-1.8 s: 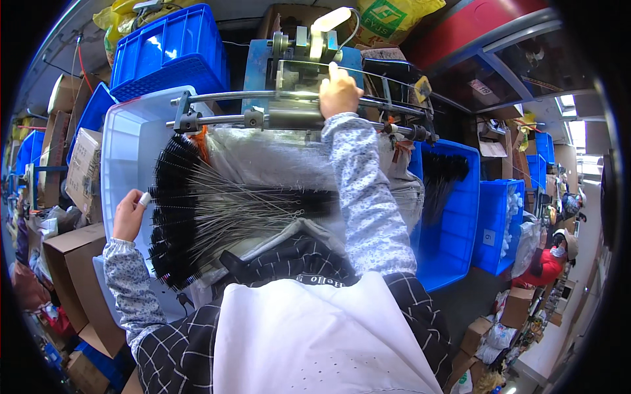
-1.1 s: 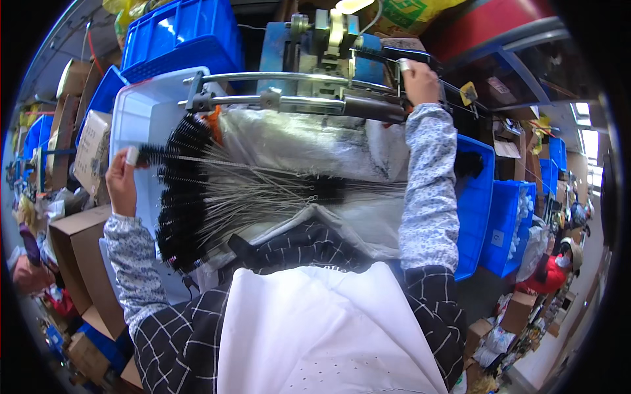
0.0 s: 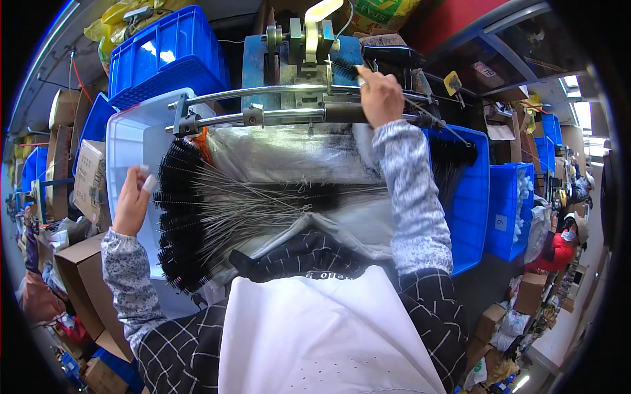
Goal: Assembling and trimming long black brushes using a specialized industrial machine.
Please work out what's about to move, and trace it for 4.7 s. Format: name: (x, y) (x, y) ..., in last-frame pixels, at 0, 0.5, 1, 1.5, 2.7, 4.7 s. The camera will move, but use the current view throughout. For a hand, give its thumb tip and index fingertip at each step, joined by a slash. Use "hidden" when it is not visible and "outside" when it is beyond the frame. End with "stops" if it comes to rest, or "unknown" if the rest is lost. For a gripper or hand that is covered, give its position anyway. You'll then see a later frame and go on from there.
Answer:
black wire-stem brush: (394, 93) (394, 87) (390, 65) (357, 59) (394, 81) hidden
black wire-stem brush: hidden hidden (157, 194) (163, 196) (215, 173) (365, 61)
sliding metal machine carriage: (351, 110) (351, 110) (352, 110) (322, 107) (359, 108) (327, 108)
left hand: (150, 184)/(149, 171) (154, 204)/(152, 199) (70, 199)/(71, 190) (73, 200)/(73, 187) (127, 143)/(134, 131) (76, 225)/(75, 211)
right hand: (359, 85)/(355, 72) (363, 73)/(359, 62) (374, 74)/(380, 57) (346, 73)/(352, 58) (406, 91)/(401, 84) (352, 72)/(357, 58)

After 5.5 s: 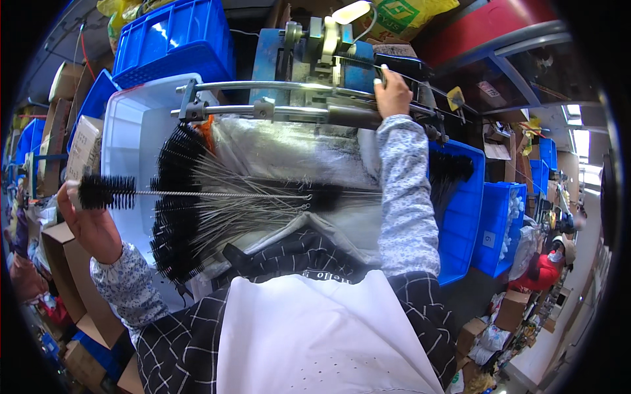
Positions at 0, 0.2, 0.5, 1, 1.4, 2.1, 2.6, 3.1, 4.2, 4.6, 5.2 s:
black wire-stem brush: (386, 71) (397, 71) (406, 111) hidden hidden hidden hidden hidden hidden hidden hidden
black wire-stem brush: (175, 194) (199, 178) (245, 171) (383, 113) (400, 95) (395, 73) (363, 64) (381, 69) hidden hidden hidden
black wire-stem brush: hidden hidden hidden hidden hidden (156, 219) (173, 220) (193, 198) (392, 109) (400, 93) (395, 72)
sliding metal machine carriage: (353, 114) (363, 115) (358, 115) (358, 115) (358, 115) (358, 115) (319, 110) (342, 113) (355, 114) stops
left hand: (75, 200)/(72, 183) (89, 181)/(86, 161) (135, 160)/(142, 138) (163, 213)/(155, 195) (158, 229)/(155, 225) (59, 249)/(56, 229) (68, 236)/(62, 217) (91, 204)/(90, 185) (157, 195)/(152, 182) (152, 217)/(149, 213) (112, 195)/(115, 187)
right hand: (378, 81)/(383, 68) (398, 73)/(398, 67) (414, 119)/(408, 108) (352, 102)/(349, 92) (367, 76)/(366, 67) (380, 84)/(388, 70) (349, 76)/(356, 62) (368, 80)/(374, 66) (356, 97)/(353, 85) (368, 78)/(367, 69) (380, 85)/(389, 69)

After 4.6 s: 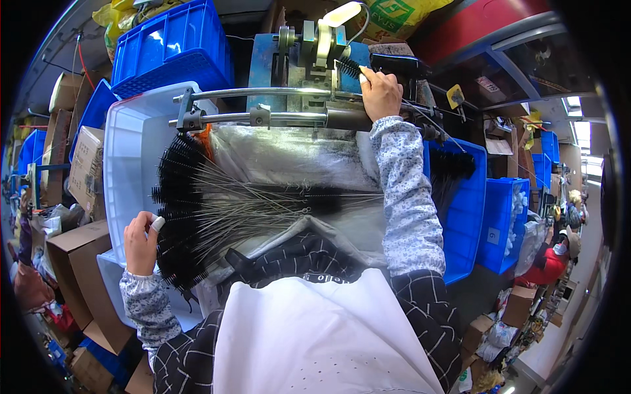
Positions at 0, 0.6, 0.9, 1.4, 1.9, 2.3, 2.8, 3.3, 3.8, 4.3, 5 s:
black wire-stem brush: (396, 93) (391, 72) (375, 69) (342, 63) (387, 71) (407, 113) hidden hidden hidden hidden hidden
black wire-stem brush: hidden (200, 207) (190, 205) (160, 202) (171, 202) (223, 191) (373, 117) (397, 95) (394, 74) (369, 67) (387, 71)
black wire-stem brush: hidden hidden hidden hidden hidden hidden hidden hidden (192, 182) (145, 192) (176, 171)
sliding metal machine carriage: (352, 116) (353, 117) (337, 115) (300, 112) (357, 116) (352, 117) (352, 117) (352, 117) (354, 117) (331, 115) (351, 116)
left hand: (155, 225)/(152, 221) (115, 206)/(117, 198) (100, 202)/(102, 193) (60, 210)/(61, 196) (68, 207)/(68, 189) (126, 164)/(133, 155) (165, 166)/(164, 155) (159, 166)/(158, 167) (116, 164)/(117, 161) (52, 196)/(51, 184) (74, 167)/(78, 156)
right hand: (364, 79)/(363, 70) (376, 86)/(385, 69) (363, 82)/(369, 67) (331, 75)/(336, 61) (384, 78)/(387, 69) (413, 120)/(405, 111) (343, 108)/(338, 95) (362, 77)/(361, 69) (375, 81)/(384, 64) (358, 81)/(364, 66) (374, 81)/(378, 68)

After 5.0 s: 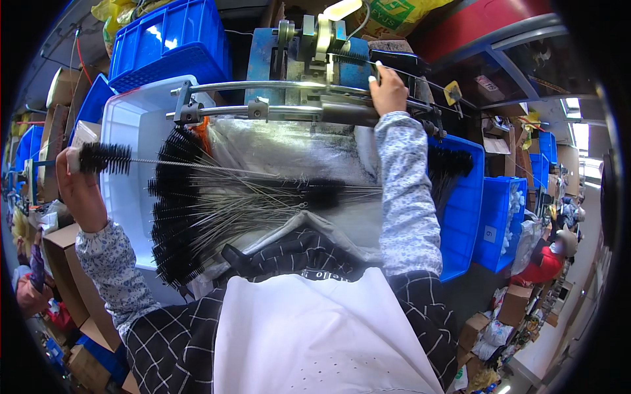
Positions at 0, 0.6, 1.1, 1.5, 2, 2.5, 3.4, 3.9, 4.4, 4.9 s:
black wire-stem brush: (386, 67) (387, 134) hidden hidden hidden hidden hidden hidden hidden hidden
black wire-stem brush: (173, 164) (257, 146) (397, 94) (399, 92) (393, 70) (370, 63) (392, 65) hidden hidden hidden
black wire-stem brush: hidden hidden hidden hidden (143, 163) (137, 173) (177, 152) (303, 147) (398, 92) (396, 91)
sliding metal machine carriage: (350, 111) (356, 112) (356, 112) (356, 112) (355, 112) (330, 109) (360, 110) (355, 112) stops
left hand: (69, 160)/(73, 149) (155, 115)/(161, 108) (158, 138)/(155, 130) (155, 153)/(150, 154) (57, 159)/(59, 147) (43, 169)/(43, 157) (75, 134)/(81, 122) (207, 115)/(211, 117) (169, 127)/(171, 120) (170, 132)/(172, 133)
right hand: (374, 76)/(378, 64) (398, 132)/(391, 121) (361, 77)/(358, 67) (362, 71)/(361, 63) (372, 73)/(373, 57) (357, 76)/(363, 62) (393, 69)/(394, 63) (338, 155)/(323, 147) (363, 71)/(363, 62) (362, 72)/(360, 64)

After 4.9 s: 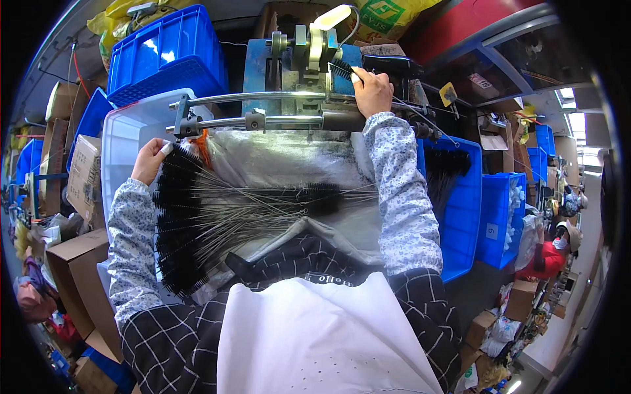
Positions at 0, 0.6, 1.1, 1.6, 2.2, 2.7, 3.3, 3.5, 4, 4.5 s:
black wire-stem brush: (389, 96) (380, 73) (351, 67) (368, 70) (387, 104) hidden hidden hidden hidden hidden
black wire-stem brush: hidden (155, 171) (144, 194) (166, 178) (248, 164) (382, 112) (388, 86) (383, 73) (368, 71) (336, 66)
black wire-stem brush: hidden hidden hidden hidden hidden hidden hidden (198, 182) (163, 192) (176, 185)
sliding metal machine carriage: (348, 118) (346, 118) (313, 116) (332, 117) (348, 118) (348, 118) (348, 118) (348, 118) (331, 116) (295, 116)
left hand: (170, 145)/(172, 146) (69, 159)/(70, 145) (50, 188)/(50, 166) (64, 170)/(64, 146) (144, 116)/(156, 102) (175, 171)/(172, 164) (155, 189)/(150, 190) (118, 167)/(123, 166) (69, 176)/(72, 162) (73, 164)/(75, 147)
right hand: (355, 79)/(353, 71) (367, 86)/(374, 70) (339, 80)/(344, 65) (355, 84)/(361, 68) (401, 115)/(395, 102) (339, 100)/(338, 89) (357, 76)/(347, 65) (359, 76)/(352, 61) (357, 83)/(362, 69) (324, 78)/(331, 64)

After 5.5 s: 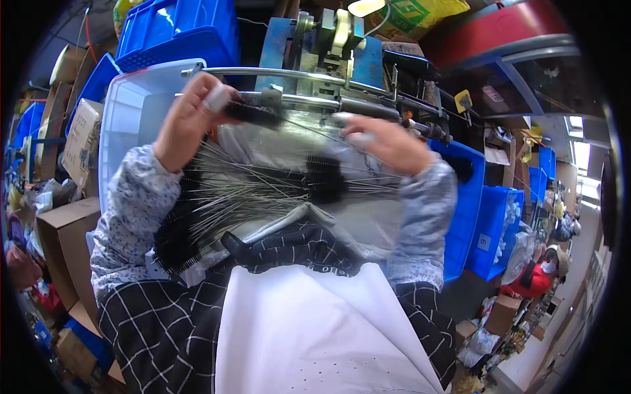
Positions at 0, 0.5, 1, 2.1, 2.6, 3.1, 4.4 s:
black wire-stem brush: (315, 131) (408, 99) (407, 89) (386, 63) (362, 56) (404, 68) hidden
black wire-stem brush: hidden hidden (194, 163) (151, 160) (168, 151) (202, 134) (409, 93)
sliding metal machine carriage: (369, 107) (369, 107) (369, 107) (345, 105) (313, 99) (369, 109) (362, 108)
left hand: (213, 96)/(220, 96) (149, 163)/(145, 165) (117, 151)/(118, 152) (49, 152)/(51, 137) (58, 137)/(58, 121) (97, 106)/(98, 93) (143, 143)/(144, 146)
right hand: (362, 137)/(351, 119) (373, 72)/(374, 63) (373, 69)/(373, 60) (373, 76)/(382, 61) (347, 67)/(356, 52) (405, 70)/(405, 66) (373, 70)/(373, 61)

